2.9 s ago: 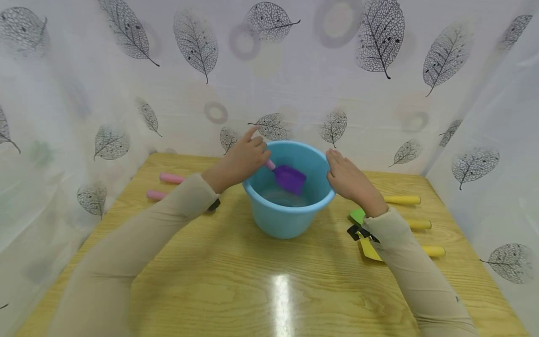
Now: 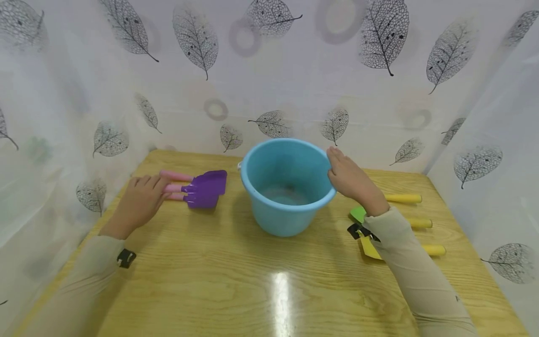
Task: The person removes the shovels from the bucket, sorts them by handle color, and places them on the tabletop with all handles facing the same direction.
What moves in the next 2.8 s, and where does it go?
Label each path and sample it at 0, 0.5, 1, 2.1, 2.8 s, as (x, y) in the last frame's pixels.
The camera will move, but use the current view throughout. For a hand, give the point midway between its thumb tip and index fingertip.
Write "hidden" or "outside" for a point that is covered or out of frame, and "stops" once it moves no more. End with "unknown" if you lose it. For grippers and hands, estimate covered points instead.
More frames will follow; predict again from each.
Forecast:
purple shovel with pink handle: (187, 189) (179, 204) (178, 215) (177, 224) (176, 225)
left hand: (166, 187) (158, 202) (160, 211) (159, 219) (159, 223)

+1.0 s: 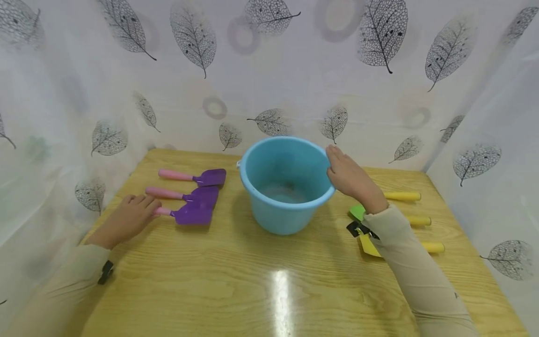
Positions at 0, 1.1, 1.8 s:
left hand: (159, 211) (158, 218) (158, 222)

